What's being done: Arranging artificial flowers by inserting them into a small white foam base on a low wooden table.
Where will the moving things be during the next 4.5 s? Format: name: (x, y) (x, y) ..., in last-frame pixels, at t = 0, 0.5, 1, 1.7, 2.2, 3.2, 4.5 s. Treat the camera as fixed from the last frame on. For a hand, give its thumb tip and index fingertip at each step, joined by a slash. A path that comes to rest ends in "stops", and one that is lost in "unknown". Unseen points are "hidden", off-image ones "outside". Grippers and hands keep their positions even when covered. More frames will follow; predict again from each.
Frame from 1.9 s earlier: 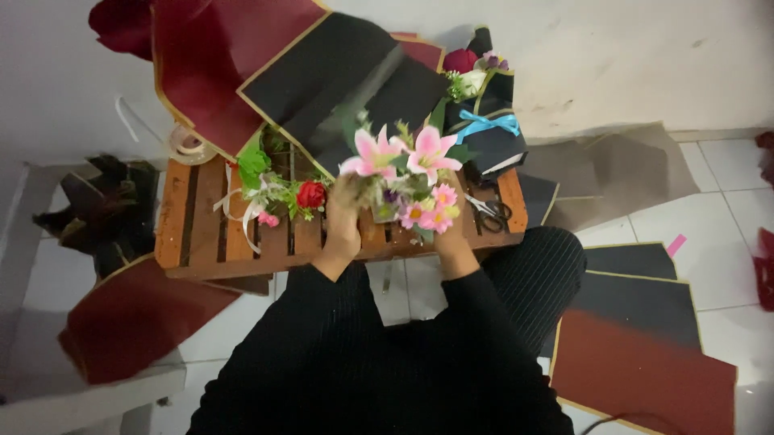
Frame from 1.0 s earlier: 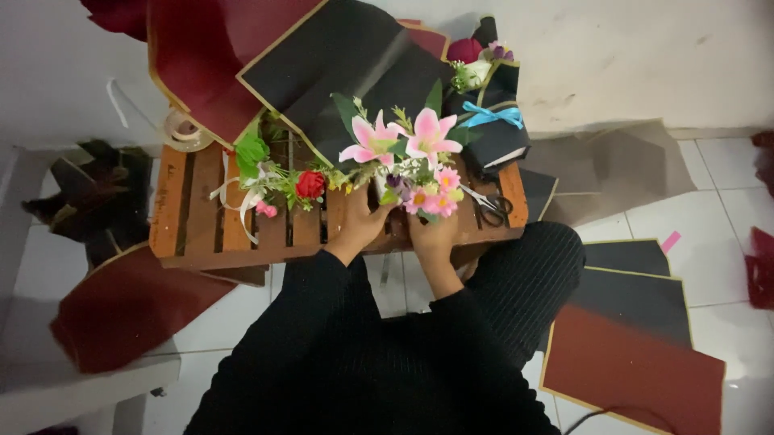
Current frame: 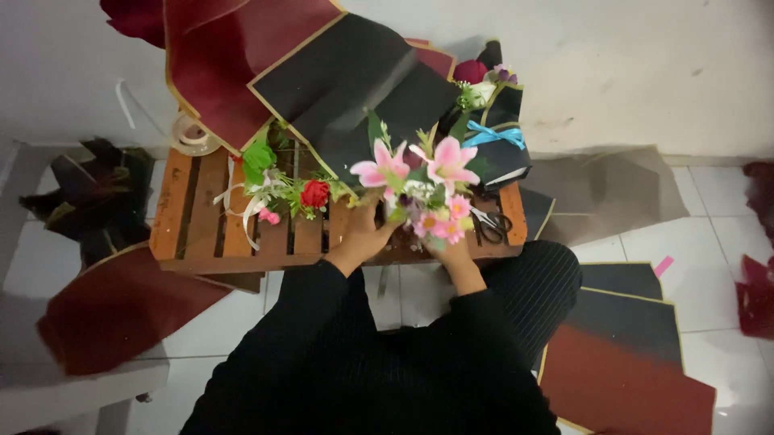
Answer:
pink lily and daisy arrangement in white foam base: (418, 190) (408, 197) (402, 185) (403, 193) (399, 189) (403, 181) (406, 187)
left hand: (395, 216)/(383, 183) (370, 207)/(366, 192) (369, 172)/(368, 154) (341, 186)/(352, 181) (364, 173)/(372, 155) (382, 184)/(386, 160) (379, 171)/(377, 160)
right hand: (423, 215)/(435, 195) (423, 217)/(430, 197) (423, 221)/(427, 200) (417, 221)/(426, 194) (418, 220)/(423, 197) (418, 214)/(426, 188) (408, 225)/(424, 189)

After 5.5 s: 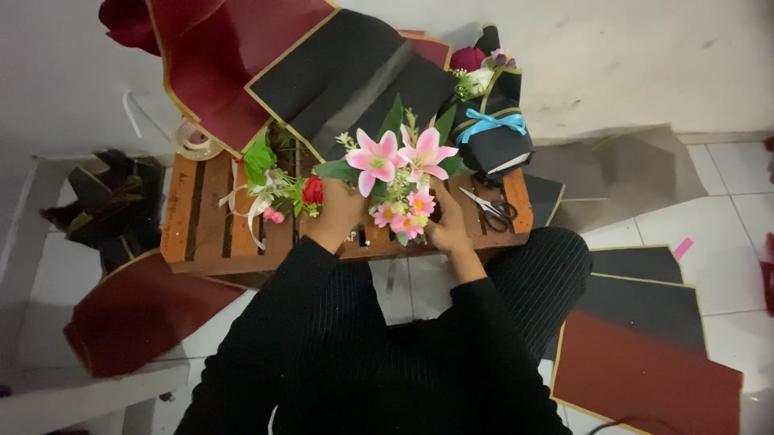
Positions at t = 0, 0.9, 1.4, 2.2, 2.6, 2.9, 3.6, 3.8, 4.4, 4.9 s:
left hand: (373, 177)/(372, 167) (376, 220)/(371, 201) (376, 218)/(363, 183) (377, 218)/(362, 189) (375, 209)/(363, 183) (391, 221)/(369, 183) (385, 220)/(368, 185) stops
right hand: (414, 217)/(419, 187) (415, 219)/(424, 190) (424, 215)/(447, 176) (361, 259)/(362, 230) (344, 276)/(348, 240) (376, 272)/(374, 245) (387, 234)/(381, 208) (393, 230)/(371, 221) (394, 235)/(376, 241) (396, 237)/(379, 240)

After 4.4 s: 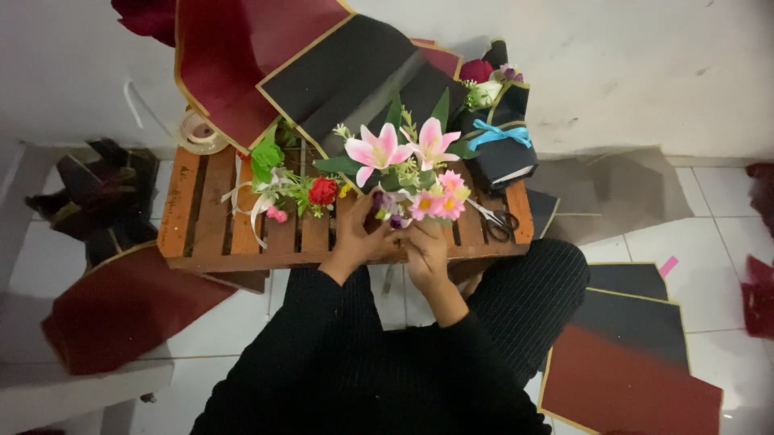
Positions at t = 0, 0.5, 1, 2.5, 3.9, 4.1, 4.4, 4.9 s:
pink lily and daisy arrangement in white foam base: (409, 176) (410, 178) (412, 177) (415, 197) (412, 194) (414, 196) (415, 199) (407, 198)
left hand: (394, 223)/(382, 190) (393, 224)/(377, 189) (396, 220)/(380, 185) (395, 231)/(384, 195) (373, 214)/(374, 206) (391, 232)/(388, 203) (386, 240)/(404, 213) (399, 240)/(400, 225)
right hand: (405, 235)/(386, 240) (406, 237)/(389, 239) (461, 234)/(456, 231) (463, 200)/(457, 227) (465, 194)/(455, 215) (469, 198)/(458, 215) (474, 197)/(462, 213) (476, 203)/(468, 203)

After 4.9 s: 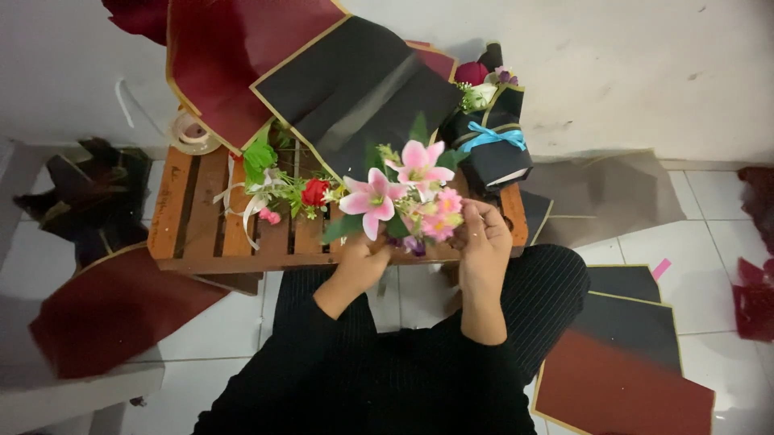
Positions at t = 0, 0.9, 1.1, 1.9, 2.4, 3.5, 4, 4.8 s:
pink lily and daisy arrangement in white foam base: (404, 203) (408, 198) (406, 198) (406, 198) (406, 197) (408, 206) (410, 201) (427, 193)
left hand: (395, 245)/(397, 229) (434, 237)/(419, 211) (424, 232)/(417, 220) (429, 233)/(408, 206) (419, 228)/(400, 197) (416, 237)/(406, 216) (345, 132)/(328, 101) (445, 179)/(436, 147)
right hand: (474, 209)/(465, 208) (442, 219)/(451, 212) (443, 216)/(444, 218) (437, 215)/(438, 222) (455, 214)/(459, 204) (438, 185)/(445, 169) (449, 159)/(451, 172) (449, 168)/(455, 156)

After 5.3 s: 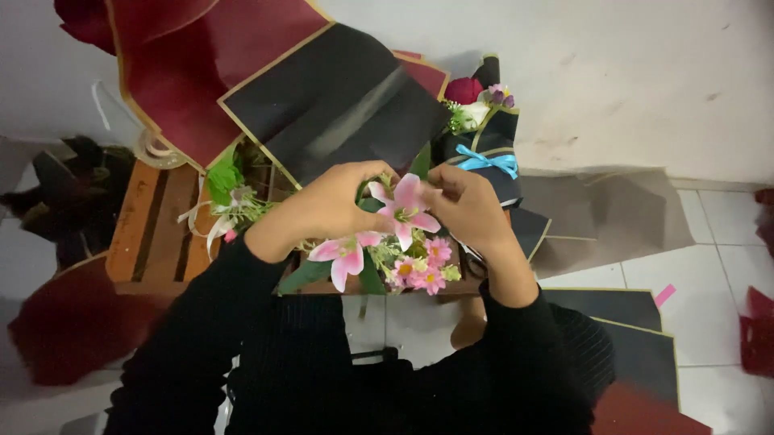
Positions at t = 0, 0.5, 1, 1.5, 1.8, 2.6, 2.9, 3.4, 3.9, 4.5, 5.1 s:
pink lily and daisy arrangement in white foam base: (382, 244) (382, 244) (384, 236) (387, 229) (385, 228) (385, 227) (382, 227) (380, 228) (382, 230) (376, 228) (378, 223)
left hand: (396, 225)/(396, 192) (393, 225)/(398, 188) (370, 200)/(374, 159) (351, 207)/(344, 175) (339, 234)/(333, 218) (327, 209)/(332, 236) (325, 207)/(329, 228) (340, 222)/(336, 226) (355, 217)/(350, 185) (341, 191)/(347, 200) (336, 210)/(335, 198)
right hand: (417, 188)/(430, 197) (425, 178)/(438, 207) (429, 190)/(439, 195) (433, 184)/(441, 197) (430, 181)/(438, 190) (370, 244)/(356, 236) (377, 229)/(371, 246) (374, 230)/(371, 247) (383, 224)/(381, 248) (378, 241)/(375, 254) (368, 243)/(359, 245)

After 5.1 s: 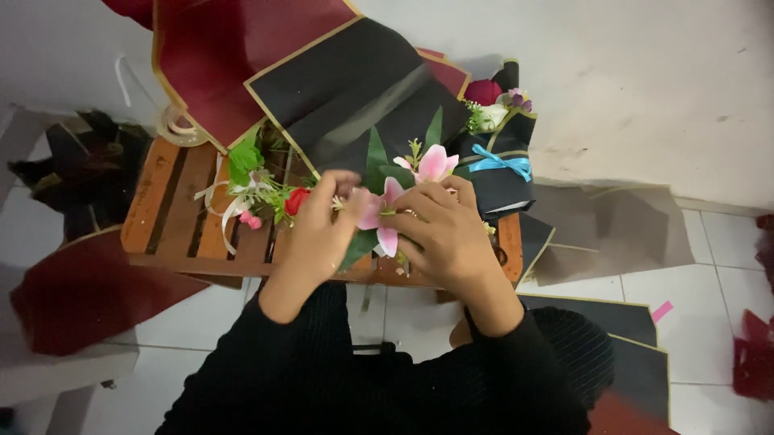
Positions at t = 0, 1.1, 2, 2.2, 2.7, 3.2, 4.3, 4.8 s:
pink lily and daisy arrangement in white foam base: (405, 208) (406, 209) (380, 213) (382, 218) (383, 218) (386, 219) (382, 212) (384, 212)
left hand: (365, 192)/(363, 182) (319, 208)/(327, 204) (359, 223)/(359, 208) (362, 221)/(361, 198) (371, 222)/(366, 199) (360, 233)/(364, 221) (365, 218)/(370, 214) (365, 220)/(369, 213)
right hand: (394, 226)/(386, 226) (390, 220)/(379, 221) (436, 186)/(434, 171) (424, 191)/(426, 177) (422, 199)/(430, 178) (433, 172)/(454, 211) (439, 215)/(439, 195) (433, 209)/(424, 205)

